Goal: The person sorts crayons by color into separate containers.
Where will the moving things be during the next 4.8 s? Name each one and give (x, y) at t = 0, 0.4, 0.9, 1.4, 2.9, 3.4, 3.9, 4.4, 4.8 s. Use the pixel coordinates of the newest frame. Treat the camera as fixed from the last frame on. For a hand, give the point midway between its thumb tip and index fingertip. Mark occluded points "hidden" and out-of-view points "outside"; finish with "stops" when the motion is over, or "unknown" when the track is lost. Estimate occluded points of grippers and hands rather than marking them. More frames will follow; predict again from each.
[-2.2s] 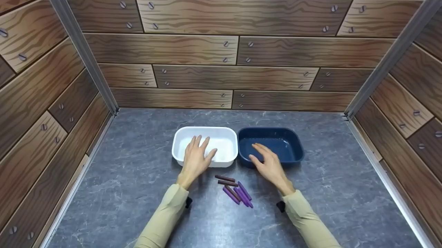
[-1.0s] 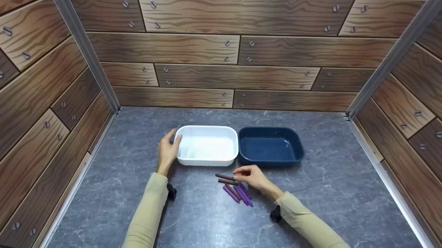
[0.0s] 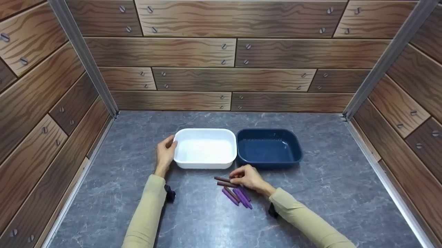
brown crayon: (224, 180) (224, 180) (225, 179) (227, 176) (211, 150) (203, 146) (202, 150) (203, 152) (204, 154)
right hand: (236, 180) (236, 181) (237, 180) (239, 178) (223, 153) (216, 149) (215, 152) (215, 155) (216, 156)

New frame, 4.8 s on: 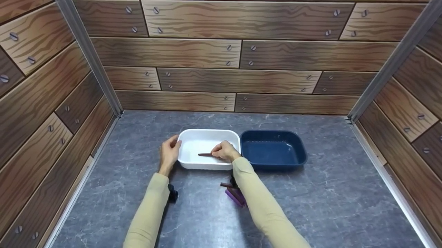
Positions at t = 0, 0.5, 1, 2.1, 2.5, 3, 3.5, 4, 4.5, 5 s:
right hand: (219, 157) (220, 157) (219, 152) (237, 163) (238, 173) (240, 183) (240, 184) (239, 186) (238, 188) (238, 185)

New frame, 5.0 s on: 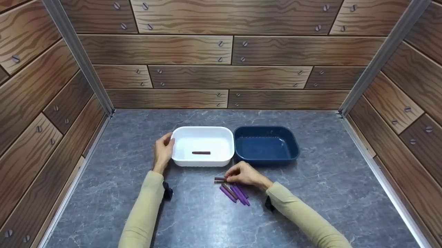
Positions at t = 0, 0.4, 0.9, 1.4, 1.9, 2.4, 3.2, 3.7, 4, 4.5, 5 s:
brown crayon: (224, 179) (223, 175) (221, 174) (218, 166) (213, 149) (207, 142) (204, 147) (204, 149) stops
right hand: (232, 180) (233, 177) (230, 175) (228, 168) (222, 152) (216, 145) (214, 149) (214, 150) (214, 151) (214, 151) (213, 146)

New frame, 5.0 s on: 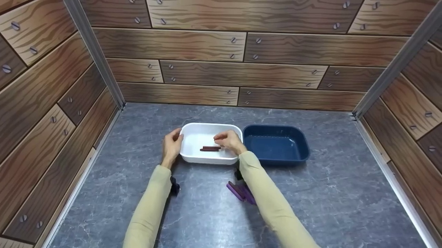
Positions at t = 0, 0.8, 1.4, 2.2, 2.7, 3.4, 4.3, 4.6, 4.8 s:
right hand: (221, 144) (227, 147) (238, 157) (238, 181) (237, 187) stops

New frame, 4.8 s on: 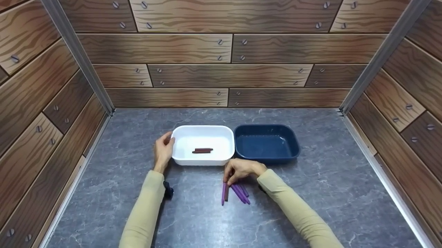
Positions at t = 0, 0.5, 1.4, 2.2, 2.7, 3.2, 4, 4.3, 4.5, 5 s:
brown crayon: (227, 192) (225, 192) (221, 180) (216, 160) (212, 148) (210, 139) (205, 138) (204, 145) stops
right hand: (233, 185) (234, 186) (232, 177) (228, 160) (225, 148) (222, 141) (216, 141) (216, 146) stops

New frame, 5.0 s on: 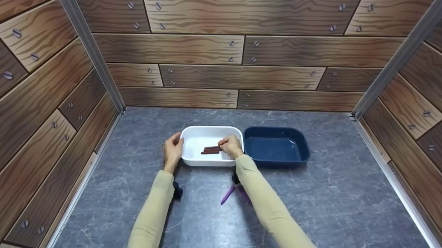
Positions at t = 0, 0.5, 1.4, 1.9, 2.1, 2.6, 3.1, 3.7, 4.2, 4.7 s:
left hand: (189, 138) (189, 138) (190, 134) (205, 137) (212, 142) (225, 156) (230, 177) (235, 197) (233, 196) (235, 193)
right hand: (227, 148) (225, 145) (257, 140) (281, 140) (291, 138) (312, 141) (311, 144) stops

